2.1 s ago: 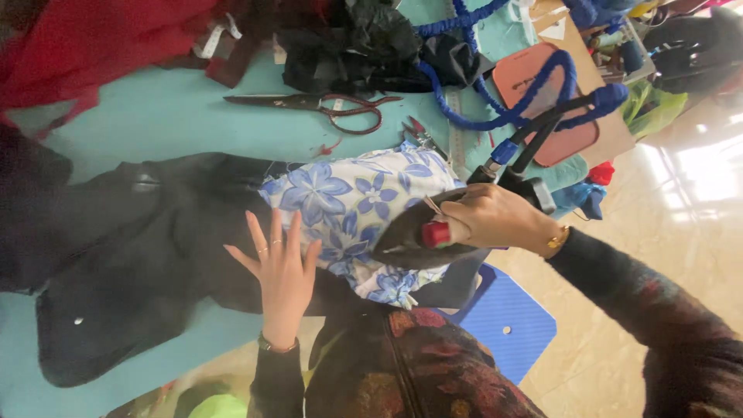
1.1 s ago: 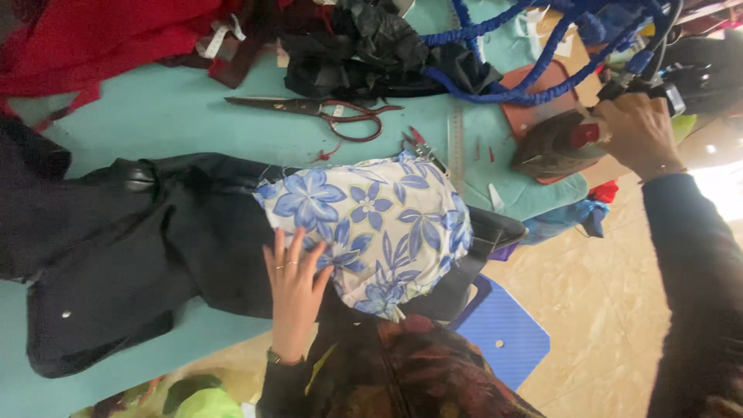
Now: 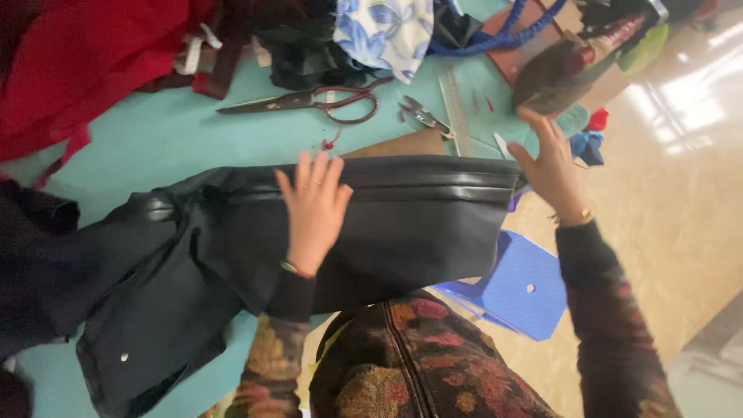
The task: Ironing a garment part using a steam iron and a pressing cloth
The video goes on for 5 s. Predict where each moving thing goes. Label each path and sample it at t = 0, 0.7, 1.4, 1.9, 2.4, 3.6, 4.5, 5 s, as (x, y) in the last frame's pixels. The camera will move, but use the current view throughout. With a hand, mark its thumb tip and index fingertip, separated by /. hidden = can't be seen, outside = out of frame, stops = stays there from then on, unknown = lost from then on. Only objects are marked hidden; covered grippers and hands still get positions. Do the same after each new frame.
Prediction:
blue and white floral pressing cloth: (383, 29) (383, 29) (383, 29) (383, 29) (383, 29) (383, 29) outside (453, 236)
black leather-trimmed garment: (267, 244) (302, 251) (265, 256) (219, 251) stops
left hand: (350, 184)/(339, 161) (301, 207)/(278, 208) (184, 211)/(157, 191) (351, 231)/(338, 191) (334, 240)/(319, 204) (331, 234)/(307, 200) (333, 239)/(297, 214) (376, 235)/(342, 177)
right hand: (508, 146)/(519, 110) (518, 184)/(523, 167) (475, 153)/(479, 142) (388, 193)/(392, 187) (418, 191)/(424, 195) (424, 237)/(435, 197) outside (603, 116)/(572, 137)

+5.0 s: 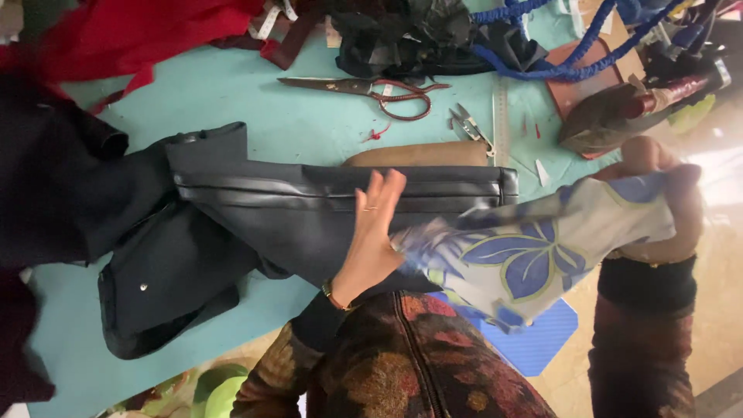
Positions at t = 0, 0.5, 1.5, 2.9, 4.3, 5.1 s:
steam iron with red handle: (621, 114) (621, 114) (621, 114) (621, 114) (429, 212) (401, 211)
blue and white floral pressing cloth: (540, 250) (419, 197) (491, 96) (438, 171) (427, 163) (427, 163)
left hand: (421, 237)/(397, 175) (379, 221)/(367, 191) (389, 66)/(374, 65) (401, 235)/(384, 196) (355, 229)/(341, 204) (293, 213)/(283, 190)
right hand: (695, 170)/(647, 183) (493, 197)/(504, 178) (628, 46)/(622, 49) (494, 229)/(506, 188) (402, 222)/(430, 198) (367, 213)/(398, 195)

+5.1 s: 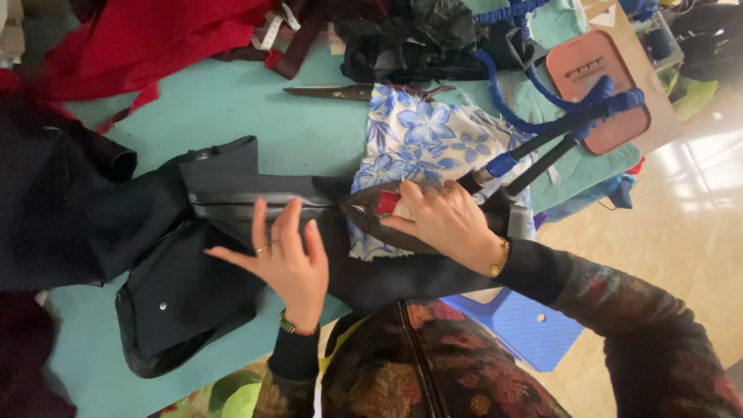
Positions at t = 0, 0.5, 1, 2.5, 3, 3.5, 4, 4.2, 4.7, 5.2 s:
steam iron with red handle: (424, 217) (425, 215) (442, 209) (596, 202) (643, 112) (630, 113) stops
blue and white floral pressing cloth: (430, 157) (430, 157) (430, 157) (430, 157) (430, 157) (430, 157) (449, 169) (465, 137) (453, 60) (453, 60)
black leather-trimmed garment: (232, 226) (232, 226) (232, 226) (232, 226) (232, 226) (232, 226) (232, 226) (232, 226) (232, 226) (259, 226)
left hand: (311, 222)/(300, 200) (336, 217)/(331, 196) (362, 205)/(365, 187) (434, 236)/(421, 202) (423, 242)/(406, 205) (368, 214)/(356, 205) (386, 217)/(379, 216) (378, 232)/(367, 214) (402, 241)/(392, 200) (357, 248)/(349, 212)
right hand: (384, 219)/(415, 199) (380, 218)/(411, 198) (384, 218)/(415, 195) (585, 184)/(581, 167) (672, 79)/(653, 89) (533, 165)/(534, 127) (383, 201)/(372, 193) (455, 55)/(450, 53) (424, 218)/(431, 175) (526, 212)/(544, 192)

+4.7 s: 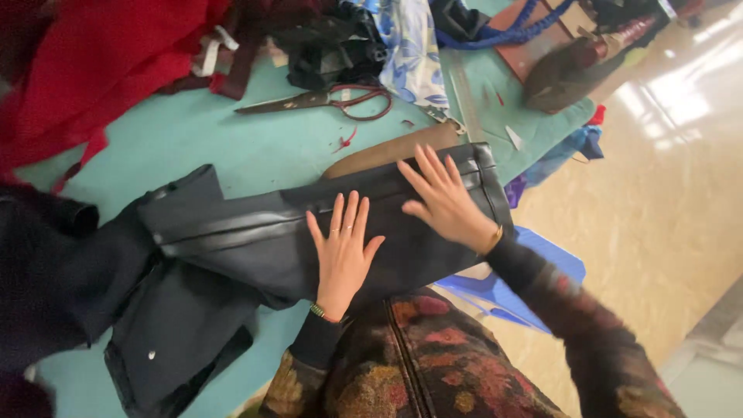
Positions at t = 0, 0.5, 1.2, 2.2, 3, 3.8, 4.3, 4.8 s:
black leather-trimmed garment: (244, 255) (240, 252) (271, 247) (218, 322) (178, 347) outside (149, 299) (243, 267)
left hand: (385, 236)/(367, 198) (341, 253)/(325, 219) (183, 286)/(115, 287) outside outside unknown
right hand: (402, 209)/(400, 165) (501, 182)/(514, 159) (533, 186)/(546, 183) (315, 219)/(310, 218) outside (26, 75)/(28, 69) (308, 290)/(282, 246) (461, 225)/(466, 200)

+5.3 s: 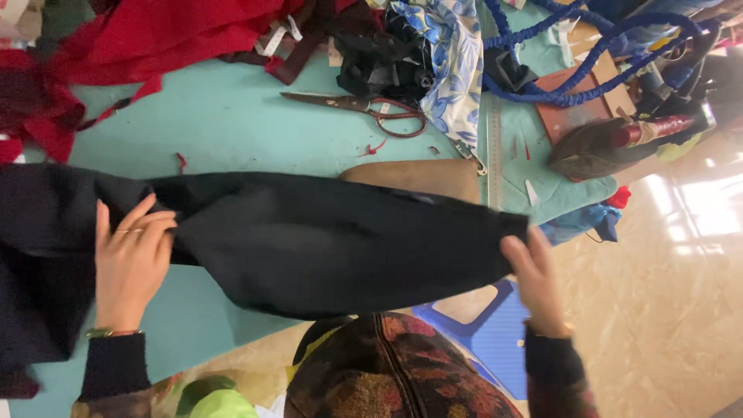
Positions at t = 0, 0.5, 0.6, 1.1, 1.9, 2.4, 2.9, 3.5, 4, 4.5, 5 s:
black leather-trimmed garment: (267, 238) (256, 246) (255, 244) (251, 240) (250, 243) (252, 243) (273, 256) (271, 222) (261, 217) (249, 217) (249, 217)
left hand: (170, 229)/(174, 227) (230, 239)/(231, 221) (270, 205)/(273, 183) (331, 198)/(332, 169) (187, 259)/(181, 227) (163, 226)/(165, 231) (93, 180)/(93, 192) (145, 242)/(136, 190) (64, 142)/(58, 153) (368, 230)/(372, 193) (406, 241)/(401, 203)
right hand: (510, 239)/(510, 221) (498, 225)/(512, 213) (479, 218)/(498, 199) (430, 224)/(441, 195) (489, 290)/(490, 282) (490, 304)/(491, 304) (565, 286)/(570, 246) (500, 212)/(491, 223) (485, 214)/(492, 225) (430, 229)/(444, 204) (392, 241)/(404, 201)

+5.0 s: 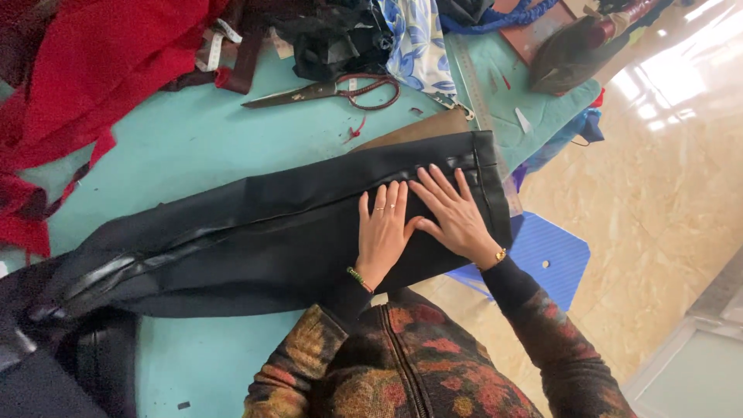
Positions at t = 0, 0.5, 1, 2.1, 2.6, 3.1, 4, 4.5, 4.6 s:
blue and white floral pressing cloth: (416, 46) (416, 46) (416, 46) (560, 73) (474, 229) (480, 262) (424, 192) (417, 178) (416, 178)
left hand: (422, 219)/(405, 184) (334, 235)/(302, 203) (405, 222)/(378, 187) (464, 199)/(460, 181) (446, 227)/(439, 218) (455, 270)/(452, 248) (419, 205)/(405, 180) (455, 213)/(428, 179) (464, 207)/(440, 175)
right hand: (410, 225)/(409, 182) (432, 223)/(431, 184) (464, 145)/(465, 125) (580, 88)/(584, 57) (489, 220)/(480, 212) (501, 252)/(488, 237) (460, 153)/(459, 122) (453, 221)/(452, 176) (457, 222)/(452, 177)

